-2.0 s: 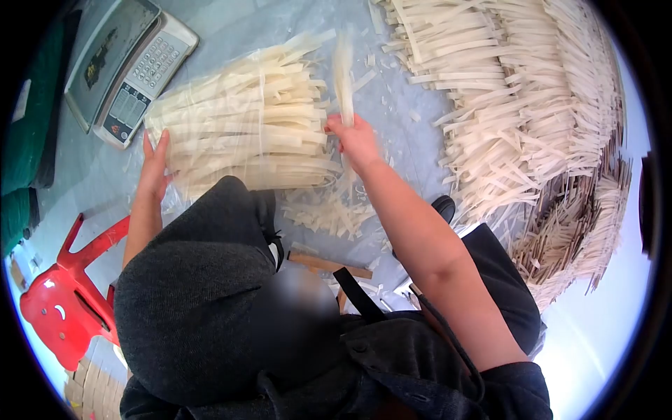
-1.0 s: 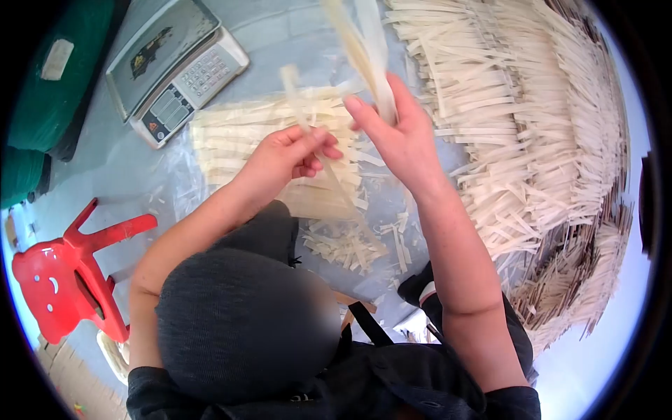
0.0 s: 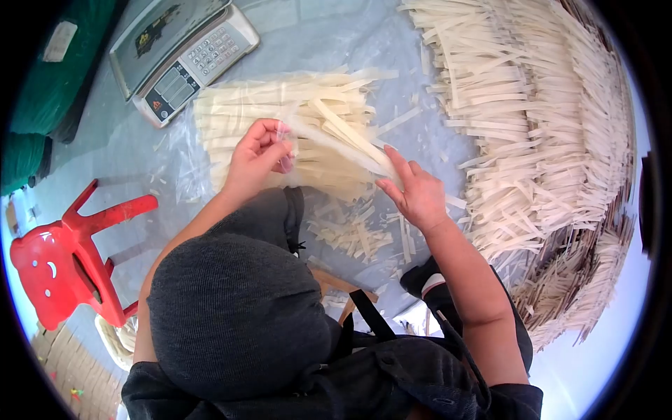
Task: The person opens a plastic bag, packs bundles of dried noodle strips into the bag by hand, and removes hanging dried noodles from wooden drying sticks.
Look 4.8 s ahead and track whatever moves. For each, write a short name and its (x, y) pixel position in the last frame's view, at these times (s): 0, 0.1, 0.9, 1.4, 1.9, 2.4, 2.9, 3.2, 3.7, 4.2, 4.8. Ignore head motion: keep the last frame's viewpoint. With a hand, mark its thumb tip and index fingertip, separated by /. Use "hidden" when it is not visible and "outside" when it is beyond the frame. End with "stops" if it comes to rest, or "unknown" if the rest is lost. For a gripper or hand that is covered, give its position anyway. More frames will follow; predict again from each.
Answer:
clear plastic bag of dried noodles: (281, 126) (286, 124) (276, 120) (281, 136) (291, 135) (308, 134) stops
left hand: (287, 145)/(289, 131) (283, 138)/(284, 124) (303, 154)/(305, 137) (199, 117)/(191, 109) (209, 131)/(222, 142) (180, 121)/(166, 110) (475, 278)/(498, 221) (477, 305)/(480, 280) (435, 241)/(428, 223) (440, 246)/(436, 229) (443, 244)/(438, 227)
right hand: (380, 182)/(391, 150) (382, 184)/(389, 149) (303, 174)/(296, 157) (340, 138)/(359, 130) (346, 75)/(361, 68) (555, 209)/(552, 204) (492, 277)/(490, 269) (513, 267)/(509, 262) (528, 249)/(532, 248) (537, 246)/(537, 245) (535, 243)/(542, 244)

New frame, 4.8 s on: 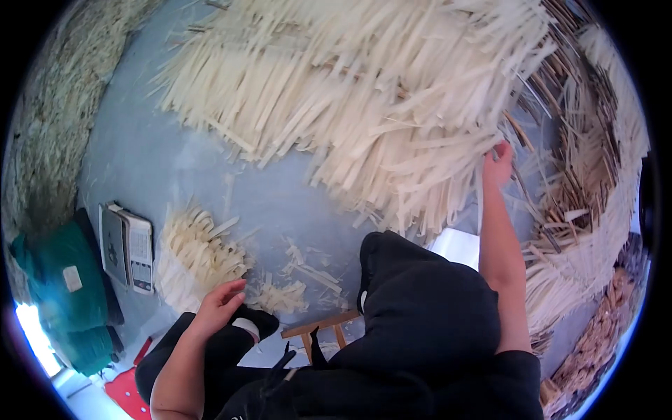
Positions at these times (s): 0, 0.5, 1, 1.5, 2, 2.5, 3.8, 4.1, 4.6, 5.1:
wooden drying stick: hidden hidden hidden (388, 119) (378, 115) (339, 90) (337, 116) (324, 128) (290, 149) (298, 167)
row of long folded dried noodles: (341, 131) (341, 131) (341, 131) (341, 131) (350, 135) (323, 126) (330, 148) (320, 155) (299, 170) (298, 185)
left hand: (242, 297)/(243, 282) (244, 298)/(245, 284) (244, 301)/(245, 286) (247, 299)/(248, 283) (249, 308)/(251, 290) (226, 302)/(230, 282) (273, 103)/(293, 63) (270, 117)/(276, 100) (183, 166)/(179, 145) (208, 187)/(210, 163)
right hand: (492, 150)/(502, 141) (494, 159)/(503, 143) (489, 170)/(501, 149) (483, 162)/(493, 150) (461, 180)/(465, 168) (432, 187)/(447, 189) (464, 254)/(472, 246) (466, 251)/(474, 241) (482, 245)/(502, 230) (448, 221)/(466, 197)

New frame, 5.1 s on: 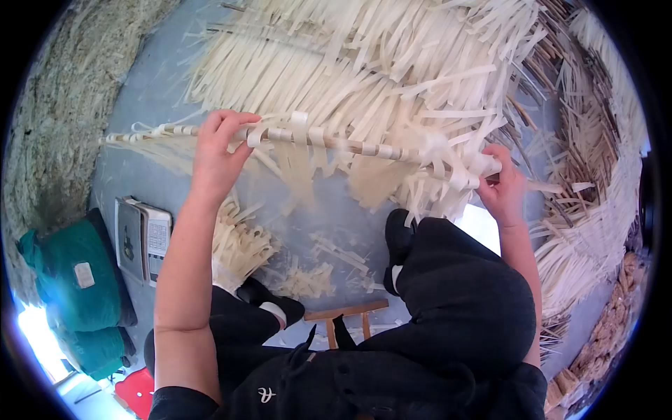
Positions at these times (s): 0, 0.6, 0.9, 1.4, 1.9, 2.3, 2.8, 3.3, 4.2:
wooden drying stick: (328, 142) (301, 159) (308, 132) (276, 144) (279, 130) (301, 128) (352, 152) (411, 166) (500, 209)
row of long folded dried noodles: (326, 163) (322, 177) (315, 163) (287, 171) (273, 168) (297, 147) (292, 153) (290, 154) (287, 155)
left hand: (251, 148)/(258, 121) (299, 165)/(314, 146) (282, 147)/(289, 124) (255, 160)/(258, 138) (274, 125)/(275, 108) (403, 179)/(415, 150) (381, 167)/(384, 161) (357, 153)/(359, 150) (333, 160)/(331, 145)
right hand: (470, 171)/(482, 151) (417, 168)/(423, 150) (443, 153)/(442, 122) (415, 192)/(404, 141) (382, 188)/(380, 167) (408, 180)/(403, 171) (423, 193)/(438, 197) (468, 199)/(473, 193) (562, 248)/(564, 260)

